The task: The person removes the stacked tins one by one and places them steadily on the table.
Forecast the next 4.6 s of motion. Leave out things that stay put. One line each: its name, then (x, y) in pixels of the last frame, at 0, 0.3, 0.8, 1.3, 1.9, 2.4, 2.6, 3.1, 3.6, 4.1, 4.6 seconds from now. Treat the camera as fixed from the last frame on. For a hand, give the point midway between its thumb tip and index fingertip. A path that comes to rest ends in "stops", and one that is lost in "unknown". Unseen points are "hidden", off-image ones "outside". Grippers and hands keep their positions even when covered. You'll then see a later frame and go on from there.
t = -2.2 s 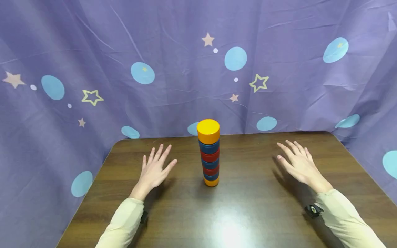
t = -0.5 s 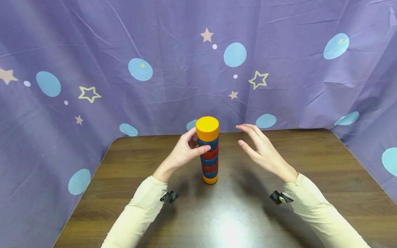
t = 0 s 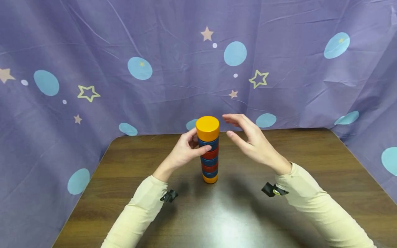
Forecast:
round yellow tin: (208, 128) (208, 128) (207, 128) (212, 128) (226, 124) (237, 128) (240, 132) (239, 142) (234, 151) (229, 153) (229, 153)
right hand: (221, 125) (215, 121) (204, 126) (209, 125) (223, 121) (235, 126) (237, 131) (236, 142) (230, 150) (227, 153) (227, 152)

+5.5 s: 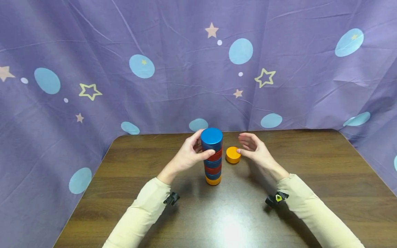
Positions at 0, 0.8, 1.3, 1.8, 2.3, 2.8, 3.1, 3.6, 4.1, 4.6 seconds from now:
round blue tin: (212, 140) (212, 140) (212, 140) (212, 140) (212, 140) (211, 139) (211, 139) (221, 135) (233, 134) (238, 136)
left hand: (210, 141) (211, 143) (212, 147) stops
right hand: (235, 143) (235, 140) (231, 138) (220, 136) (211, 135) (208, 135) (209, 135) (218, 133) (231, 131) (237, 134)

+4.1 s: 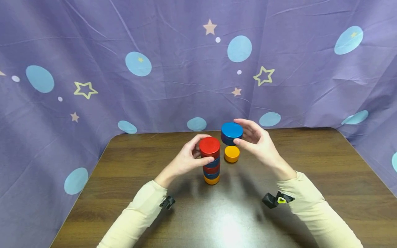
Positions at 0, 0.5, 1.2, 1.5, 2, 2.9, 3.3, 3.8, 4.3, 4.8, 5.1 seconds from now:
round blue tin: (232, 134) (237, 135) (243, 146) (245, 148) stops
right hand: (230, 131) (236, 133) (241, 144) (242, 146) (244, 149) (245, 152) (244, 153) (244, 153) (248, 147) (247, 145) (245, 146)

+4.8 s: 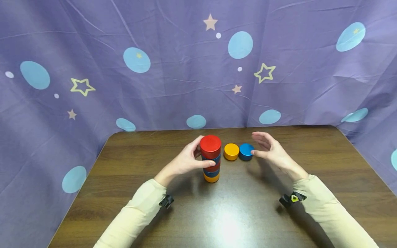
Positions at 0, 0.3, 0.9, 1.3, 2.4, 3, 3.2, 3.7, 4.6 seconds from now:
round red tin: (210, 146) (210, 146) (210, 146) (210, 146) (210, 146) (212, 146) (216, 145) (226, 146) (242, 147)
right hand: (248, 143) (245, 144) (240, 146) (234, 144) (208, 144) (207, 146) (210, 146) (220, 146) (237, 148)

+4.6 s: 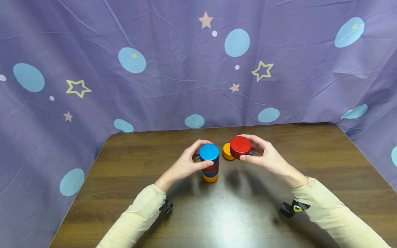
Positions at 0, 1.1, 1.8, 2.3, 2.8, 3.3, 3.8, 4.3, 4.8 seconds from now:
round red tin: (241, 147) (259, 143) (262, 145) (262, 150) stops
right hand: (235, 147) (254, 142) (256, 145) (257, 150) (256, 151) (256, 151) (256, 151) (257, 148) (262, 142)

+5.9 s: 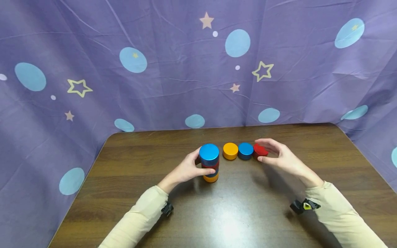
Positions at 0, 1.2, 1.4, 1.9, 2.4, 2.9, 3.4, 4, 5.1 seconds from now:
round blue tin: (209, 154) (209, 154) (209, 154) (209, 154) (209, 154) (208, 154) (212, 154) (229, 147) (254, 146)
right hand: (253, 150) (244, 154) (238, 155) (222, 156) (210, 152) (205, 153) (208, 153) (225, 146) (252, 144)

